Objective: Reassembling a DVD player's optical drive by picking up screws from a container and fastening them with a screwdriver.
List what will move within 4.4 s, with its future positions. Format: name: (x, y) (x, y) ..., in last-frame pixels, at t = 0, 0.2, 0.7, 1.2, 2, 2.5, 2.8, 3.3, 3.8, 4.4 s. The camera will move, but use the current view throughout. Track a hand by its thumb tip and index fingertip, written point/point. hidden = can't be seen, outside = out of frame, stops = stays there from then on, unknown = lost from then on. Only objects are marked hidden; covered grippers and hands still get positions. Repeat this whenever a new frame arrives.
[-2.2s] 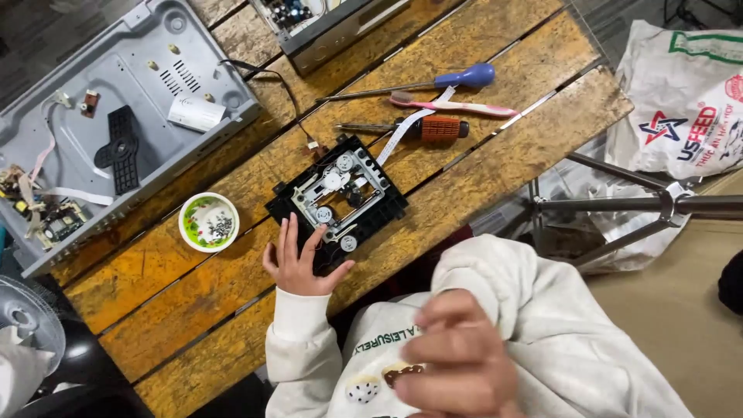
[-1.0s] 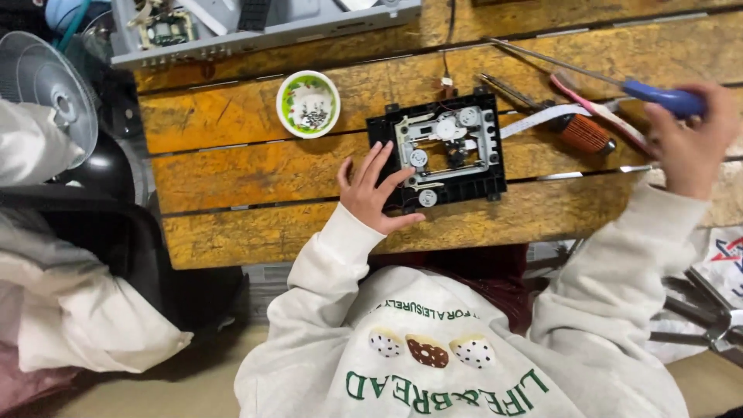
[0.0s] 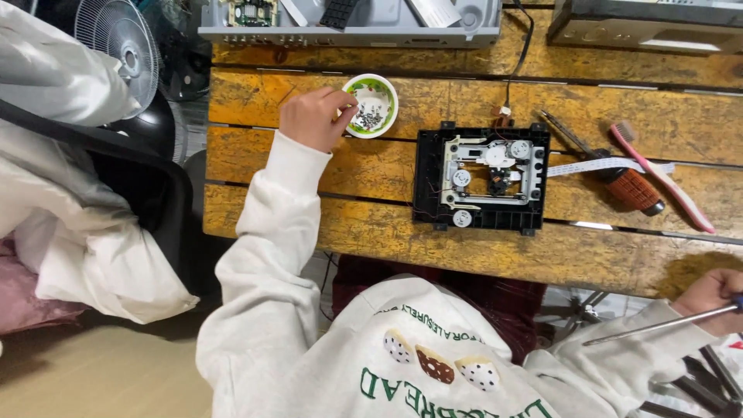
blue-handled screwdriver: (694, 317) (710, 309) (714, 307) (720, 307) (719, 303) (716, 303) (718, 303) (713, 302) stops
left hand: (354, 105)/(351, 107) (370, 106)/(363, 110) (370, 106)/(367, 116) (365, 102)/(367, 101) (379, 99)/(377, 95) (379, 101)/(377, 93) (373, 102)/(372, 94) (375, 105)/(378, 98) (376, 104)/(379, 100) (396, 101)/(394, 98)

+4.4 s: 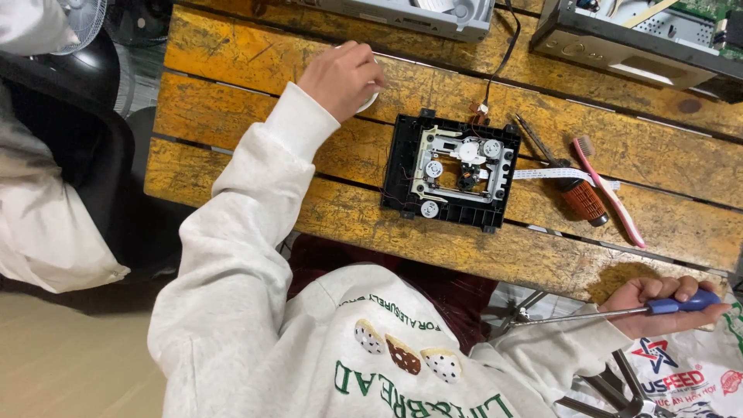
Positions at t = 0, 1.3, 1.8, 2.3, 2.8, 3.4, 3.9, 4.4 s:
blue-handled screwdriver: (630, 310) (627, 312) (624, 312) (625, 311) (626, 310) (628, 311) (637, 304) (656, 206)
left hand: (381, 84)/(379, 81) (428, 150)/(427, 150) (432, 134)/(425, 137) (432, 139)/(427, 139) (431, 137)/(422, 140) (420, 133)/(421, 146) (443, 156)/(455, 115) (420, 236)/(443, 130)
right hand: (719, 316)/(711, 292) (712, 314)/(704, 291) (710, 313)/(703, 290) (713, 313)/(704, 289) (713, 313)/(706, 290) (716, 313)/(708, 290) (732, 299)/(716, 285) outside

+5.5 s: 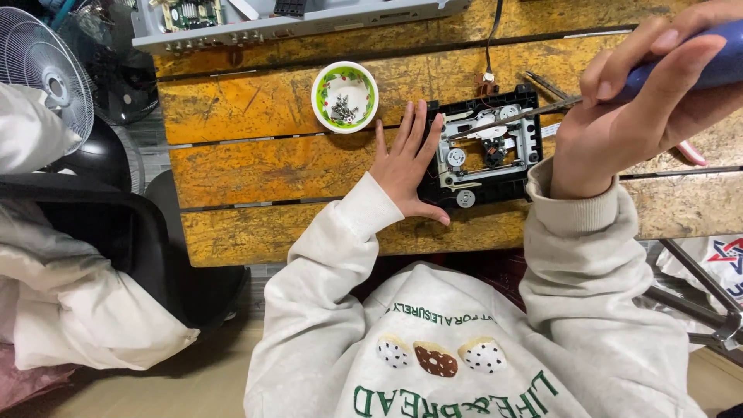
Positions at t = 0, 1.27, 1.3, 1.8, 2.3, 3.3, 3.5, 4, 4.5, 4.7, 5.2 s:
blue-handled screwdriver: (598, 98) (533, 131) (539, 136) (517, 108) (514, 114) (489, 111) (487, 92) (535, 99) (529, 122) (491, 106) (500, 97)
left hand: (454, 227)/(442, 119) (450, 227)/(440, 121) (450, 227)/(440, 121) (448, 228)/(437, 121) (448, 226)/(437, 120) (449, 212)/(460, 132) (449, 210)/(461, 127) (435, 214)/(431, 121) (441, 225)/(435, 125) (443, 225)/(434, 122) (449, 187)/(442, 121)
right hand: (697, 55)/(664, 57) (545, 149)/(605, 103) (533, 142)/(615, 109) (504, 122)/(560, 55) (533, 129)/(537, 69) (445, 133)/(451, 78) (474, 119)/(457, 47) (523, 123)/(514, 51) (444, 168)/(498, 102) (505, 120)/(444, 96) (479, 136)/(451, 131)

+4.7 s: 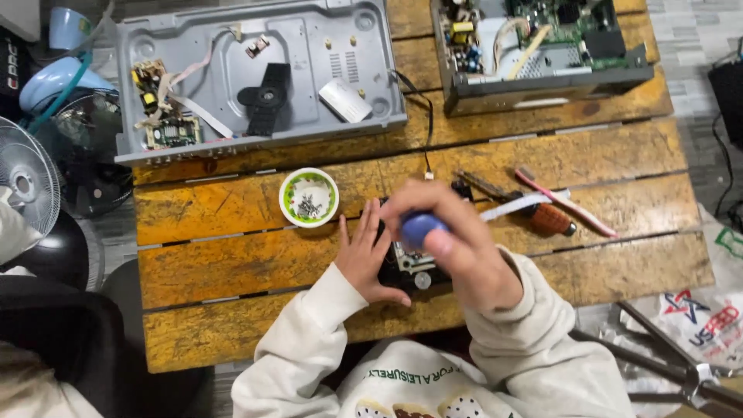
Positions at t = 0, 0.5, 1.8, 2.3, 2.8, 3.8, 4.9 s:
blue-handled screwdriver: (420, 230) (426, 223) (434, 265) (411, 287) (425, 271) (449, 243) (486, 270)
black optical drive mechanism: (420, 251) (420, 251) (420, 251) (420, 251) (420, 251) (435, 235) (425, 245)
left hand: (411, 306)/(394, 213) (413, 269)/(400, 213) (407, 286)/(390, 208) (406, 248)/(400, 206) (410, 246)/(399, 200) (414, 256)/(386, 204) (413, 255)/(390, 211)
right hand: (429, 244)/(386, 220) (411, 258)/(393, 248) (387, 266)/(407, 266) (391, 289)/(405, 242) unknown

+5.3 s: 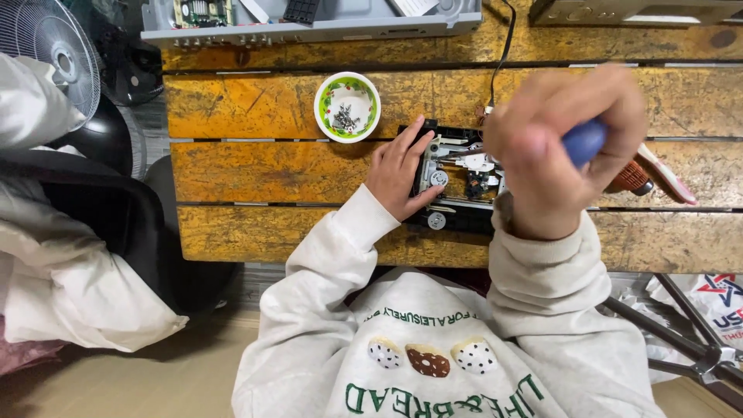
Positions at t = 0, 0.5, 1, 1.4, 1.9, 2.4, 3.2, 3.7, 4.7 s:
blue-handled screwdriver: (569, 144) (589, 227) (635, 251) (635, 261) (624, 258) (617, 231) (608, 287) (595, 282) (576, 280)
black optical drive mechanism: (461, 178) (460, 183) (463, 176) (461, 176) (464, 176) (468, 176) (471, 177) (473, 181) (482, 172)
left hand: (445, 185)/(432, 133) (440, 186)/(426, 135) (438, 182)/(422, 135) (438, 181)/(422, 137) (441, 182)/(425, 138) (444, 181)/(429, 138) (442, 183)/(439, 154) (442, 182)/(444, 161) (449, 181)/(449, 154)
right hand: (526, 130)/(549, 140) (698, 287)/(701, 273) outside/(715, 309) (727, 323)/(704, 324) (694, 303)/(725, 322) (655, 248)/(688, 265) (654, 358)/(664, 369) (630, 340)/(640, 352) (586, 352)/(597, 356)

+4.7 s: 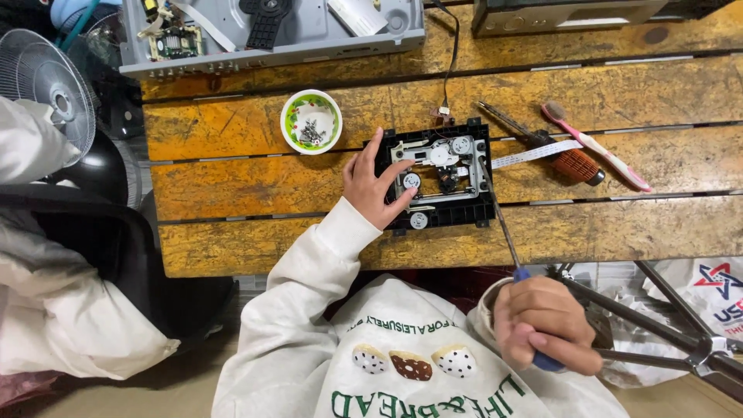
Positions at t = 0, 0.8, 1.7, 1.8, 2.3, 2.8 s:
blue-handled screwdriver: (519, 269) (501, 277) (455, 284) (456, 283) (482, 282) (494, 285)
black optical drive mechanism: (435, 176) (430, 182) (432, 185) (429, 184) (414, 182) (408, 176)
left hand: (415, 189)/(412, 163) (410, 192)/(409, 170) (411, 193)/(409, 170) (410, 194)/(408, 170) (391, 192)/(390, 166) (384, 191)/(383, 164)
right hand: (530, 337)/(544, 342) (510, 328)/(521, 343) (423, 339)/(435, 346) (423, 342)/(434, 347) (455, 347)/(461, 351) (480, 363)/(467, 351)

